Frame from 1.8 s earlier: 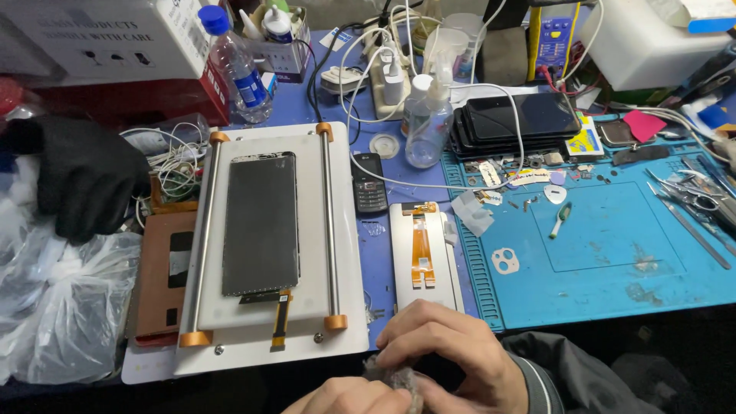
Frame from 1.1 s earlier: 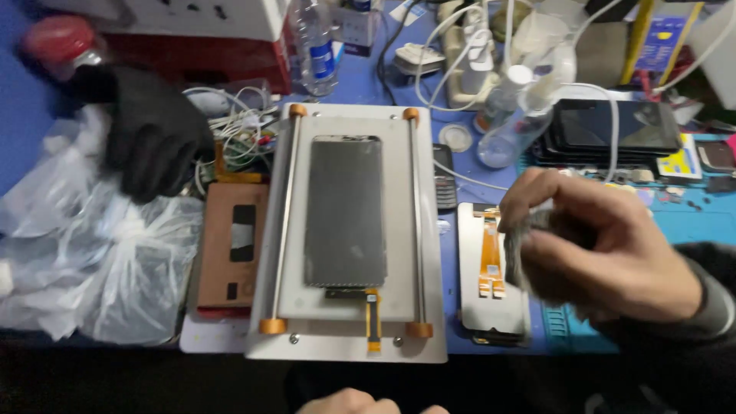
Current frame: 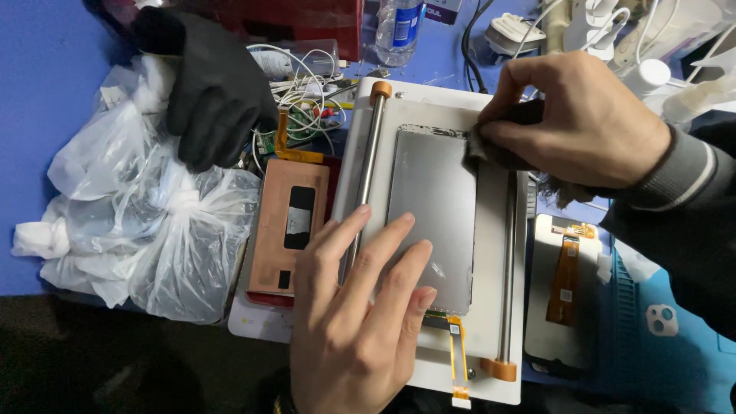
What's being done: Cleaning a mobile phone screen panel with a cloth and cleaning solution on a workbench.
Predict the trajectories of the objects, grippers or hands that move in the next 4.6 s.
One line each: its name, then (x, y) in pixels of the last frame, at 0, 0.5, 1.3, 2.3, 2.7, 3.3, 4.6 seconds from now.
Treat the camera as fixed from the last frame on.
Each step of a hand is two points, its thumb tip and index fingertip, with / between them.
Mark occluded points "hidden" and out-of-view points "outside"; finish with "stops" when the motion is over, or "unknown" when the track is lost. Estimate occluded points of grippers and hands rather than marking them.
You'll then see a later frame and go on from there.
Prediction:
gray cleaning cloth: (506, 140) (510, 155) (505, 156) (532, 148) (517, 150) (613, 229) (616, 321)
left hand: (423, 287)/(424, 249) (424, 287)/(424, 251) (431, 291)/(421, 250) (429, 304)/(418, 252) (435, 304)/(422, 256) (430, 291)/(425, 247) (556, 295)/(530, 276)
right hand: (487, 132)/(494, 131) (489, 146)/(495, 144) (488, 148)/(493, 146) (503, 135)/(521, 124) (504, 130)/(515, 121) (576, 187)/(594, 178) (706, 292)/(676, 260)

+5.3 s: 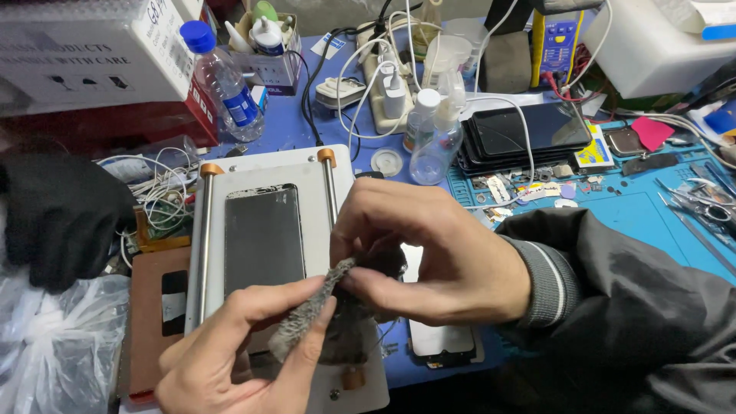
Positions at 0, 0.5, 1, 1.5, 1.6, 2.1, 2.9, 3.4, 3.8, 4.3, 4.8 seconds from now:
gray cleaning cloth: (333, 310) (333, 332) (326, 321) (322, 337) (331, 339) (339, 288) (377, 187) (324, 179) (333, 181) (329, 185) (321, 191)
left hand: (327, 289)/(315, 283) (323, 328)/(318, 311) (312, 326)/(296, 300) (307, 321)/(315, 312) (299, 320)/(315, 314) (330, 306)/(320, 314) (238, 318)/(235, 304) (215, 322)/(224, 289) (184, 391)/(196, 310) (193, 382)/(212, 303) (193, 378)/(216, 305)
right hand: (340, 271)/(343, 266) (361, 346)/(367, 323) (336, 269)/(330, 270) (335, 334)/(325, 313) (343, 349)/(331, 316) (340, 244)/(313, 251) (350, 177)/(351, 179) (310, 188)/(323, 184) (317, 188)/(332, 188) (309, 194)/(329, 193) (308, 209)/(326, 210)

